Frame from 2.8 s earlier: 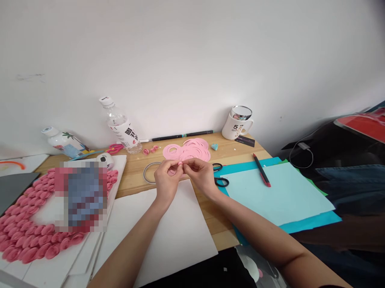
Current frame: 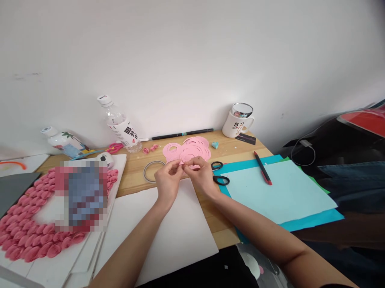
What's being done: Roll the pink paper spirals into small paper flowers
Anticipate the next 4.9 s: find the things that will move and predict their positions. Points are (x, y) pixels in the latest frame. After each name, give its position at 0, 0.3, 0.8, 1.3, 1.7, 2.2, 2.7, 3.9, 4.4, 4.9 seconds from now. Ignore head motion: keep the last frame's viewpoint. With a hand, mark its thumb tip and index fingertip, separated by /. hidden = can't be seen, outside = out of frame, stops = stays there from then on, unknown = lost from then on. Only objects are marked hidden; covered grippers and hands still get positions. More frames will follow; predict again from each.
small rolled pink paper flower: (182, 163) (171, 159) (154, 158) (156, 156) (154, 154) (151, 152) (151, 154) (155, 155) (164, 165) (172, 161)
black-handled scissors: (216, 173) (216, 173) (216, 173) (216, 173) (216, 173) (211, 175) (207, 172) (188, 165) (212, 171) (213, 177)
left hand: (184, 166)/(184, 163) (174, 160)/(173, 157) (156, 158)/(159, 157) (157, 157)/(161, 154) (155, 154)/(157, 150) (151, 154)/(154, 150) (151, 156)/(154, 152) (156, 157)/(159, 154) (165, 167)/(169, 168) (173, 162)/(174, 161)
right hand: (184, 166)/(183, 167) (186, 162)/(182, 158) (170, 177)/(163, 175) (169, 167)/(165, 167) (172, 165)/(163, 160) (219, 175)/(209, 174) (212, 177)/(205, 170) (185, 173)/(187, 170) (219, 173)/(208, 174) (201, 169)/(200, 169)

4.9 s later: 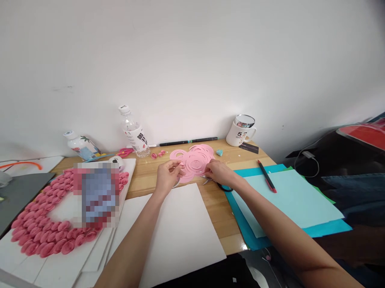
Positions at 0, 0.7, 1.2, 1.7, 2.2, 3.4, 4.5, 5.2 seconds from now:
right hand: (207, 173)/(206, 174) (203, 173)/(204, 174) (191, 165)/(190, 165) (188, 162)/(189, 163) (187, 160)/(187, 159) (183, 162)/(186, 162) (187, 165)/(190, 165) (188, 165)/(186, 165)

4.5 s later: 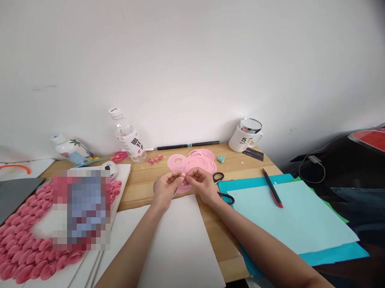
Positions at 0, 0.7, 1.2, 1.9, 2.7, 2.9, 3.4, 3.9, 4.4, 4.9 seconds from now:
small rolled pink paper flower: (183, 174) (182, 175) (183, 176) (185, 180) stops
left hand: (187, 177)/(185, 174) (182, 174)/(184, 175) (184, 174)/(185, 176) (188, 181)/(187, 179) (190, 182)/(190, 182) (189, 182)/(190, 182) (191, 182)/(190, 181) stops
right hand: (186, 178)/(189, 177) (187, 176)/(184, 175) (186, 177)/(185, 178) (187, 182)/(188, 184) (190, 183)/(189, 187) (191, 182)/(189, 186) (189, 184)/(190, 187) (191, 183)/(190, 187) (190, 184)/(189, 185) (191, 181)/(190, 183)

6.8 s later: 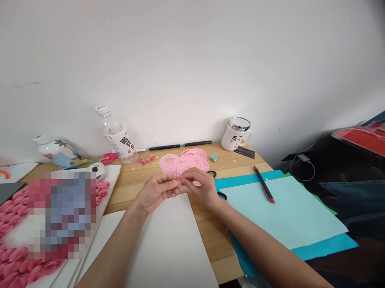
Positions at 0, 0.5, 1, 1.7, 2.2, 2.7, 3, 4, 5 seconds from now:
small rolled pink paper flower: (179, 182) (178, 181) (178, 177) (174, 170) (145, 164) (148, 163) stops
pink paper spiral: (189, 166) (189, 166) (189, 166) (189, 166) (189, 166) (189, 166) (187, 171) (183, 174) (175, 173)
left hand: (181, 183)/(180, 185) (180, 182)/(182, 182) (183, 182)/(182, 176) (173, 177)/(170, 165) (136, 172)/(126, 169) (142, 171)/(132, 164) (143, 169)/(133, 160) (178, 179)/(182, 178) (173, 172)/(177, 171)
right hand: (183, 180)/(180, 181) (181, 182)/(174, 179) (182, 180)/(177, 176) (175, 171)/(174, 169) (148, 168)/(146, 167) (186, 161)/(182, 162) (191, 172)/(191, 165) (194, 171)/(192, 163) (189, 169)/(188, 157)

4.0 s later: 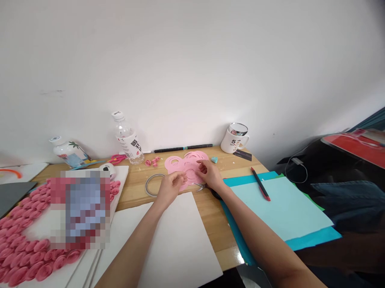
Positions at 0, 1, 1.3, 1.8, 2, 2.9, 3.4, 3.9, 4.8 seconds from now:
pink paper spiral: (190, 174) (184, 172) (187, 176) (183, 177) (183, 179) (193, 190) stops
left hand: (186, 178)/(188, 177) (183, 171)/(184, 170) (181, 171)/(183, 170) (177, 169)/(174, 169) (177, 168)/(175, 168) (187, 174)/(183, 179) stops
right hand: (198, 172)/(196, 164) (195, 169)/(193, 158) (192, 171)/(192, 163) (189, 175)/(188, 166) (187, 177)/(185, 172) (190, 178)/(186, 178) (188, 178)/(185, 180) (189, 177)/(186, 178) (190, 176)/(187, 171)

